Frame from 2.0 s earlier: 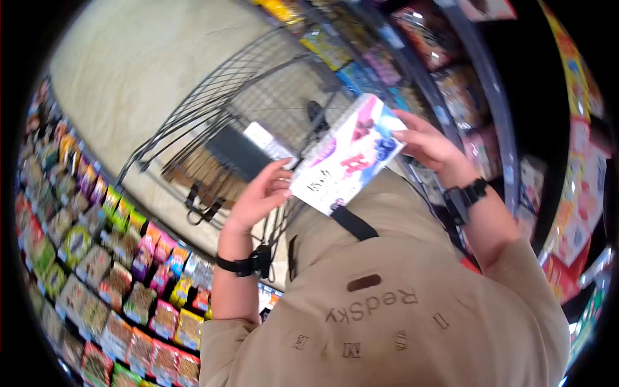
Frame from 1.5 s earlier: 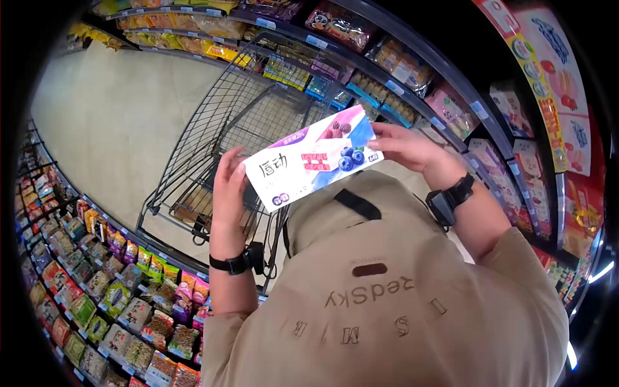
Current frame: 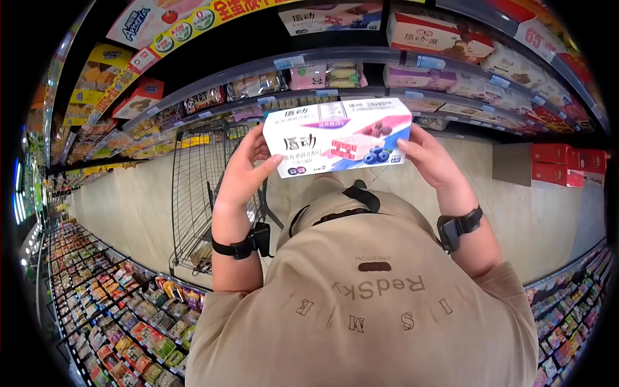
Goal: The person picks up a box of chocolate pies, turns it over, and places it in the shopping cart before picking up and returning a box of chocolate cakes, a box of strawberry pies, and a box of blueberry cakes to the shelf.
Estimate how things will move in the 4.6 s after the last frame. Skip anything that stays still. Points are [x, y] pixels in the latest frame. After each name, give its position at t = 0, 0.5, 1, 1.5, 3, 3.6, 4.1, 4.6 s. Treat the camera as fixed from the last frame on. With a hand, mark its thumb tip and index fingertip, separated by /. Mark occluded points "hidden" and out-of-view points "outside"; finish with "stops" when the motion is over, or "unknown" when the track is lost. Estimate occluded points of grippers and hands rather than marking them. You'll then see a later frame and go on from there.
white blueberry cake box: [339, 138] [323, 71] [320, 67] [326, 52] [331, 39] [333, 32] stops
left hand: [281, 153]/[270, 121] [268, 82]/[259, 55] [270, 52]/[275, 47] [272, 51]/[271, 36] [291, 45]/[285, 29] [281, 66]/[272, 47] [182, 225]/[179, 217] [191, 271]/[188, 267]
right hand: [400, 137]/[389, 120] [373, 81]/[374, 66] [368, 57]/[368, 64] [370, 54]/[374, 50] [369, 47]/[384, 27] [420, 115]/[418, 97] [369, 150]/[360, 142] [272, 175]/[272, 171]

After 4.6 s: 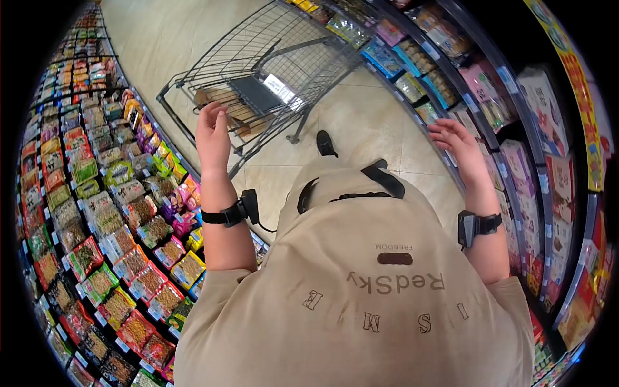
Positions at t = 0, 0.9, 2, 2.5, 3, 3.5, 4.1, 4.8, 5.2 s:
white blueberry cake box: [283, 92] [283, 92] [283, 88] [285, 86] [292, 76] [274, 61] [253, 50] [345, 53] [448, 93]
left hand: [221, 109]/[219, 100] [210, 123]/[208, 118] [293, 96]/[290, 106] [297, 87]/[282, 96] [293, 78]/[287, 85] [261, 69]/[261, 65] [203, 76]/[220, 64] [287, 15]/[295, 15] [417, 32]/[419, 22]
right hand: [444, 127]/[436, 119] [283, 65]/[281, 64] [294, 75]/[297, 81] [294, 82]/[294, 86] [291, 63]/[299, 70] [277, 31]/[276, 38] [288, 14]/[283, 24] [400, 70]/[394, 69] [483, 132]/[477, 117]

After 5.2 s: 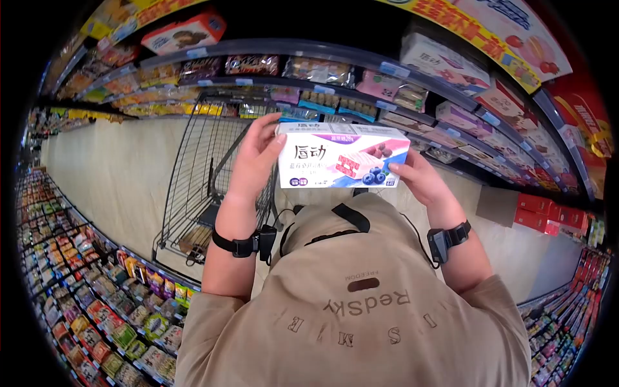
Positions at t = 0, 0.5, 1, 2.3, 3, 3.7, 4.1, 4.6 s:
white blueberry cake box: [342, 156] [404, 146] [394, 123] [348, 40] [347, 44] [356, 37] [357, 31] [357, 31]
left hand: [282, 133]/[280, 115] [386, 154]/[379, 111] [365, 129]/[371, 91] [303, 22]/[302, 7] [316, 24]/[318, 14] [319, 15]/[309, 2] [317, 64]/[297, 48] [280, 145]/[262, 130]
right hand: [391, 162]/[384, 143] [438, 162]/[435, 137] [435, 140]/[430, 117] [394, 66]/[404, 47] [420, 85]/[427, 69] [473, 133]/[472, 116] [479, 149]/[472, 136] [454, 154]/[444, 144]

